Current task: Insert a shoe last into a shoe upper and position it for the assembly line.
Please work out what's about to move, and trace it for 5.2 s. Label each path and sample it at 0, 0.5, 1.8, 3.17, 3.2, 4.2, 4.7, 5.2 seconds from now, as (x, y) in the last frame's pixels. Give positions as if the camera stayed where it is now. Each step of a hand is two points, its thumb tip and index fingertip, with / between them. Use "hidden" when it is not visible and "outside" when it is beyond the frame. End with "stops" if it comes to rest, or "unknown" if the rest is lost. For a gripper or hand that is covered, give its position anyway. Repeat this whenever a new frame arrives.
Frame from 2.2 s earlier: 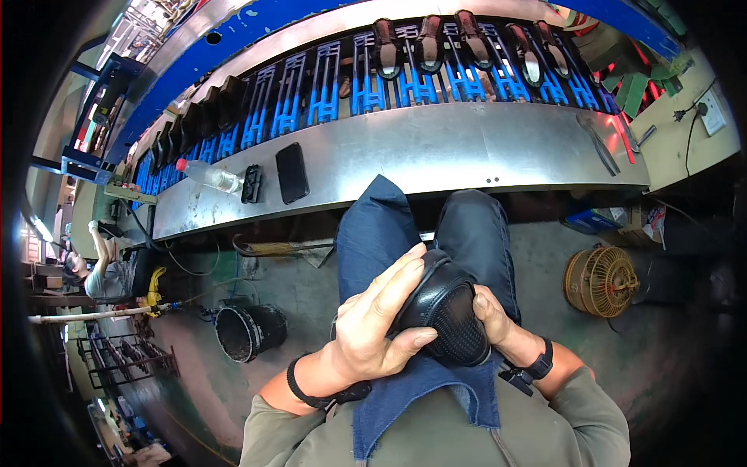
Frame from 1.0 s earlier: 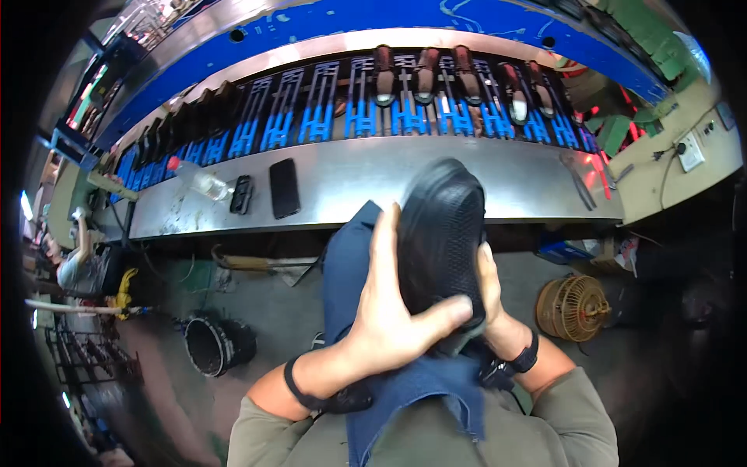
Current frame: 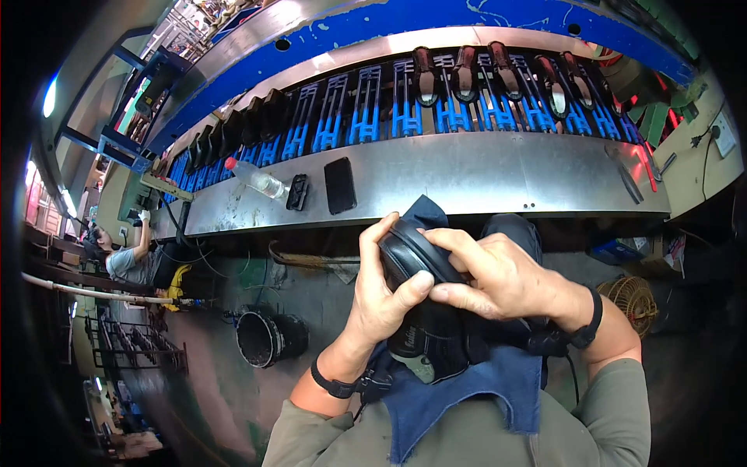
black shoe with sole on a green last: (423, 298) (418, 307) (459, 267) (461, 208) (461, 208) (466, 239) (524, 255) (394, 121)
left hand: (433, 278)/(390, 215) (421, 281)/(401, 227) (417, 257)/(425, 253) (458, 232)/(454, 224) (458, 231)/(453, 223) (464, 242)/(444, 195) (472, 313)/(468, 275) (403, 128)/(394, 129)
right hand: (436, 301)/(429, 234) (436, 302)/(426, 249) (467, 274)/(465, 215) (472, 233)/(477, 212) (471, 232)/(477, 211) (472, 236)/(488, 186) (588, 266)/(566, 263) (454, 115)/(459, 114)

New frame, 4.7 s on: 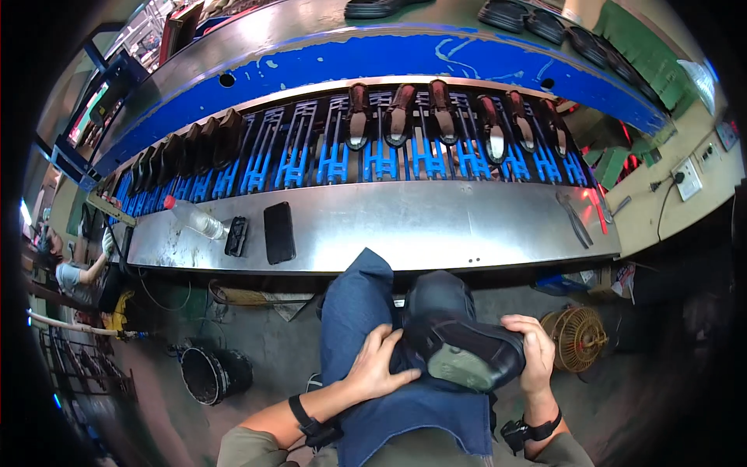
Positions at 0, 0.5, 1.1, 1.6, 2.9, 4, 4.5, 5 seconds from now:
black shoe with sole on a green last: (465, 350) (350, 186) (283, 157) (211, 146) stops
black shoe upper on a green last: (357, 114) (357, 114) (361, 146) (475, 217) (482, 245) (435, 353) (435, 351) (453, 367)
black rubber sole: (544, 26) (544, 26) (544, 26) (544, 26) (207, 268) (355, 333) (355, 333) (339, 355)
left hand: (413, 370)/(408, 332) (346, 177)/(337, 174) (314, 183)/(300, 157) (550, 120)/(572, 87) (271, 397)/(262, 401) (243, 96)/(248, 9) (277, 320)/(290, 308) (288, 332)/(318, 296)
right hand: (532, 332)/(509, 327) (401, 162)/(407, 159) (378, 159)/(378, 145) (479, 266)/(498, 237) (510, 231)/(523, 203) (462, 321)/(438, 303) (463, 332)/(445, 307) (489, 367)/(445, 368)

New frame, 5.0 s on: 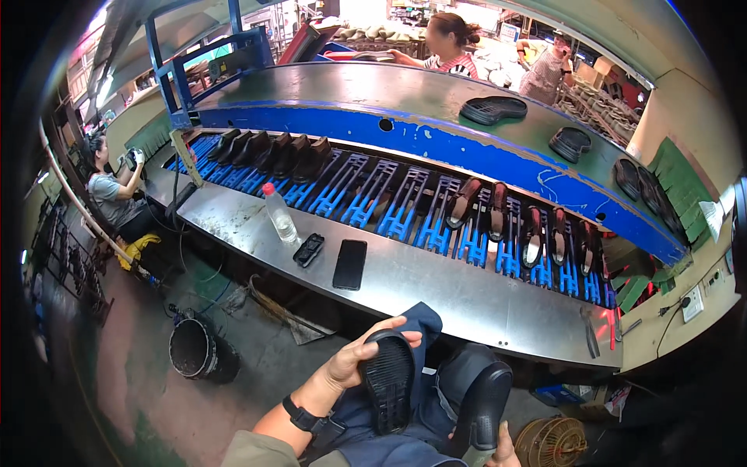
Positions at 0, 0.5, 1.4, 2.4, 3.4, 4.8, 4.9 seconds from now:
black shoe upper on a green last: (482, 411) (473, 407) (451, 436) (470, 438) (496, 420) (436, 421) (437, 420)
black rubber sole: (389, 379) (396, 385) (427, 404) (429, 414) (482, 387) (442, 385) (438, 386)
left hand: (376, 340)/(405, 322) (375, 333)/(425, 340) (447, 394)/(474, 387) (462, 450)/(489, 402) (481, 416)/(505, 375) (447, 397)/(432, 330) (444, 397)/(432, 331)
right hand: (504, 422)/(463, 419) (504, 416)/(460, 409) (483, 431)/(442, 409) (490, 432)/(439, 414) (509, 397)/(473, 385) (470, 395)/(457, 360) (464, 403)/(458, 365)

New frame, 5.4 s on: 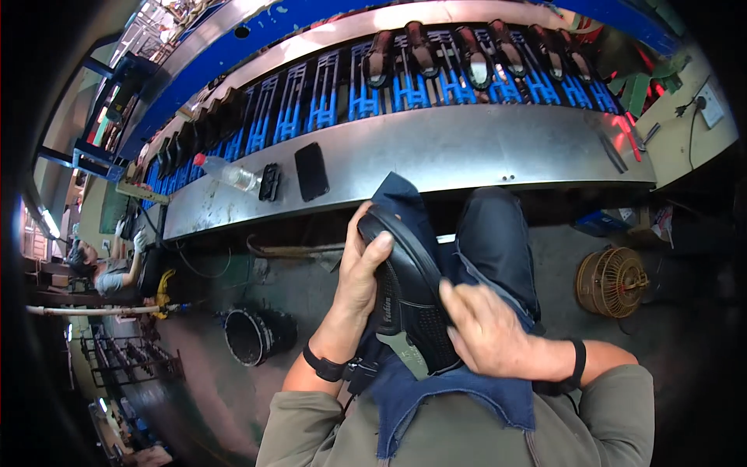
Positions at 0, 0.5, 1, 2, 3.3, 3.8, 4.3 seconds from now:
black shoe upper on a green last: (406, 306) (425, 241) (439, 227) (443, 193) (496, 241) (357, 118) (292, 95)
black shoe upper on a green last: (379, 58) (379, 58) (379, 58) (379, 58) (379, 58) (379, 58) (316, 33)
black rubber sole: (420, 259) (431, 301) (455, 277) (441, 205) (500, 268) (378, 109) hidden
left hand: (380, 237)/(381, 205) (386, 226)/(405, 228) (447, 295)/(454, 288) (439, 208)/(436, 194) (456, 272)/(448, 239) (362, 110)/(353, 117) (328, 98)/(321, 84)
right hand: (456, 331)/(444, 284) (435, 265)/(415, 206) (486, 303)/(480, 296) (452, 210)/(453, 183) (564, 215)/(541, 204) (410, 87)/(415, 85) (374, 81)/(374, 74)

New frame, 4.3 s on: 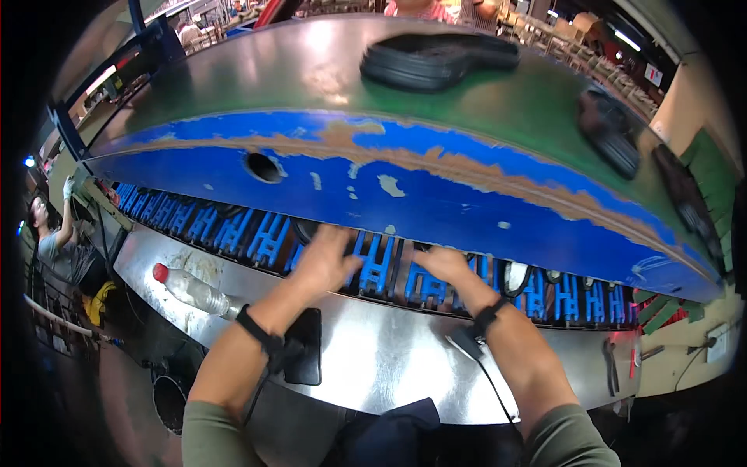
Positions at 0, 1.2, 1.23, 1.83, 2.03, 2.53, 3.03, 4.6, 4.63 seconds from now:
black shoe upper on a green last: (420, 248) outside outside outside outside outside outside outside outside
black rubber sole: (608, 131) outside outside outside outside outside outside outside outside
left hand: (355, 261)/(352, 232) (384, 464)/(374, 459) (365, 437)/(352, 432) outside outside outside outside outside outside
right hand: (420, 254)/(419, 237) outside outside outside outside outside outside outside outside

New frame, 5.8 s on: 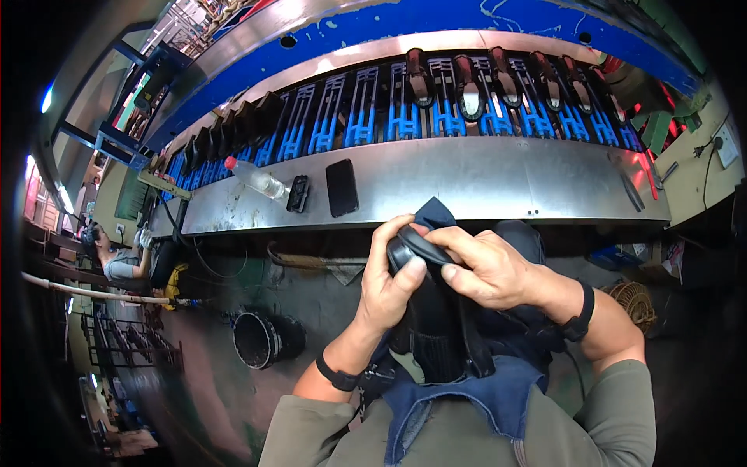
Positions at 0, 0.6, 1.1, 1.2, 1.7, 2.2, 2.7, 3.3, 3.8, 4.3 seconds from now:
black shoe upper on a green last: (430, 315) (451, 289) (460, 285) (459, 281) (463, 249) (472, 231) (466, 272) (439, 267) (510, 271) (408, 150)
black rubber sole: (449, 280) (473, 279) (461, 282) (459, 278) (466, 286) (472, 233) (464, 262) (431, 202) (507, 295) (431, 145)
left hand: (423, 263)/(409, 216) (436, 225)/(445, 226) (439, 212)/(458, 215) (448, 209)/(461, 216) (451, 322)/(460, 311) (465, 240)/(460, 229) (458, 278)/(462, 250) (445, 246)/(415, 200) (468, 320)/(455, 302) (413, 142)/(396, 140)
right hand: (448, 275)/(429, 232) (481, 334)/(449, 307) (484, 210)/(471, 221) (477, 210)/(465, 224) (485, 318)/(486, 304) (472, 245)/(484, 228) (478, 270)/(464, 240) (446, 239)/(458, 189) (582, 243)/(558, 230) (459, 105)/(455, 123)

